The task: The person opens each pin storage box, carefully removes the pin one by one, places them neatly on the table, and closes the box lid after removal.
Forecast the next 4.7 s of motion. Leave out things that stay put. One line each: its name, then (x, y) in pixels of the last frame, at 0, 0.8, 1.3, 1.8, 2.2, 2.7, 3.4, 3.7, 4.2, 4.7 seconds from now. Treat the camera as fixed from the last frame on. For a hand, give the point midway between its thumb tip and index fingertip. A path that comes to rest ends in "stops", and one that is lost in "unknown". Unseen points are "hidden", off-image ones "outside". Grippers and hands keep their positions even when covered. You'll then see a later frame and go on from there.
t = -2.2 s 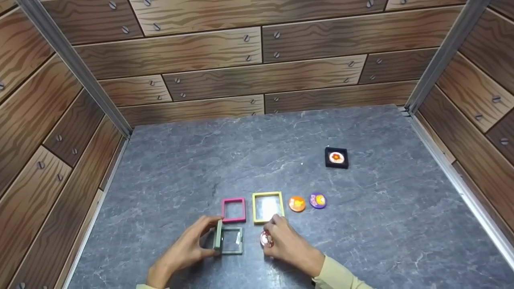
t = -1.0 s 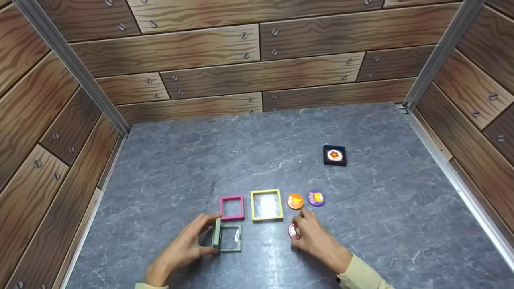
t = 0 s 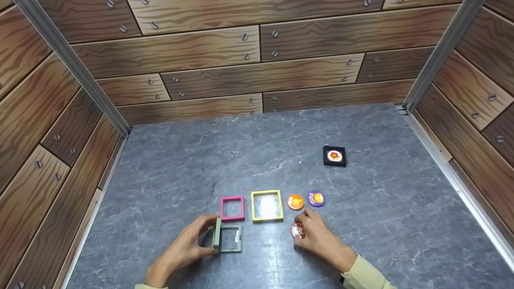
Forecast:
left hand: (227, 235) (229, 236) (229, 235) (232, 234) (235, 235) (238, 237) stops
right hand: (303, 233) (292, 224) (262, 224) (239, 220) (238, 226) (245, 232) stops

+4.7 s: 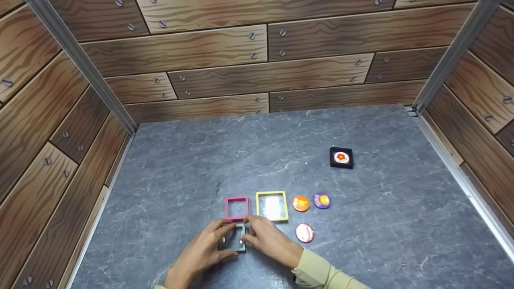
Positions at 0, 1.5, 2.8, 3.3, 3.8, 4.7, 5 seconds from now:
left hand: (245, 239) (294, 212) (327, 186) (340, 175) (345, 167) (354, 161) (354, 160)
right hand: (250, 233) (300, 212) (347, 193) (353, 190) (355, 183) (360, 175) (360, 174)

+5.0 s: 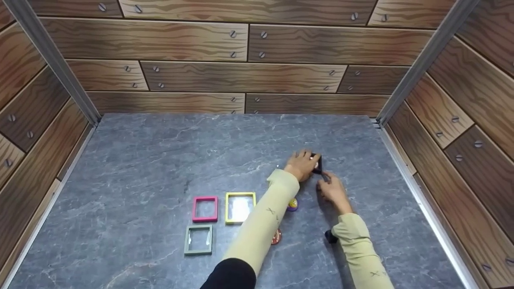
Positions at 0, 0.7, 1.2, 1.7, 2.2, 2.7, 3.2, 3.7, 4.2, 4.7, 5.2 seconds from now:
black square pin box: (315, 164) (314, 168) (313, 173) (310, 178) (307, 182) (303, 187) (296, 195) (289, 204) (284, 208) (281, 212) (278, 218)
white pin with red flower: (316, 165) (313, 170) (312, 175) (309, 179) (307, 182) (301, 188) (295, 195) (288, 204) (282, 207) (281, 212) (278, 218)
left hand: (322, 165) (322, 170) (319, 175) (316, 180) (311, 184) (306, 190) (300, 198) (294, 206) (292, 208) (291, 213) (288, 218)
right hand: (327, 179) (326, 181) (327, 181) (324, 184) (319, 187) (313, 192) (308, 199) (303, 206) (300, 206) (296, 205) (293, 209)

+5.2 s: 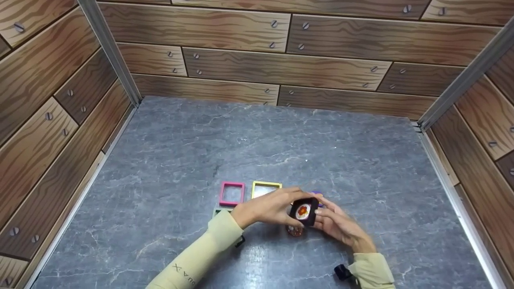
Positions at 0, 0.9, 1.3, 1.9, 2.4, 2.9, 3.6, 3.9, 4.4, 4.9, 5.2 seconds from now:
black square pin box: (304, 212) (304, 210) (300, 211) (281, 218) (266, 227) (263, 229) stops
white pin with red flower: (303, 212) (302, 209) (299, 212) (280, 219) (266, 228) (263, 229) (263, 229) (262, 230) (262, 230) (273, 230) (287, 229)
left hand: (314, 213) (313, 209) (307, 209) (288, 216) (265, 224) (261, 226) stops
right hand: (319, 205) (317, 206) (316, 206) (298, 221) (284, 231) (281, 233) (274, 228) (266, 232) (265, 233) (274, 230) (288, 229)

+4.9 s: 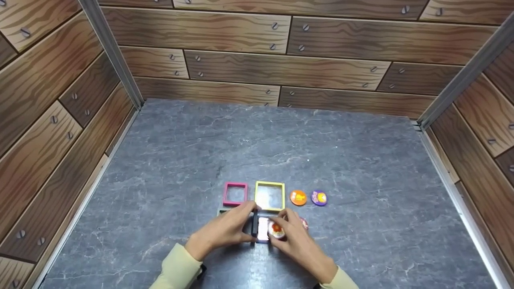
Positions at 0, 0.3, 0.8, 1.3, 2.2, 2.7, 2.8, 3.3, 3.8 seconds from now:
white pin with red flower: (277, 230) (291, 228) (311, 223) (324, 226) stops
left hand: (267, 227) (266, 227) (266, 227) (266, 227) (267, 226) (276, 225) (275, 225) (278, 227) (280, 231)
right hand: (278, 229) (291, 228) (311, 222) (323, 226) (320, 225) (309, 218) (303, 219) (281, 222) (284, 232)

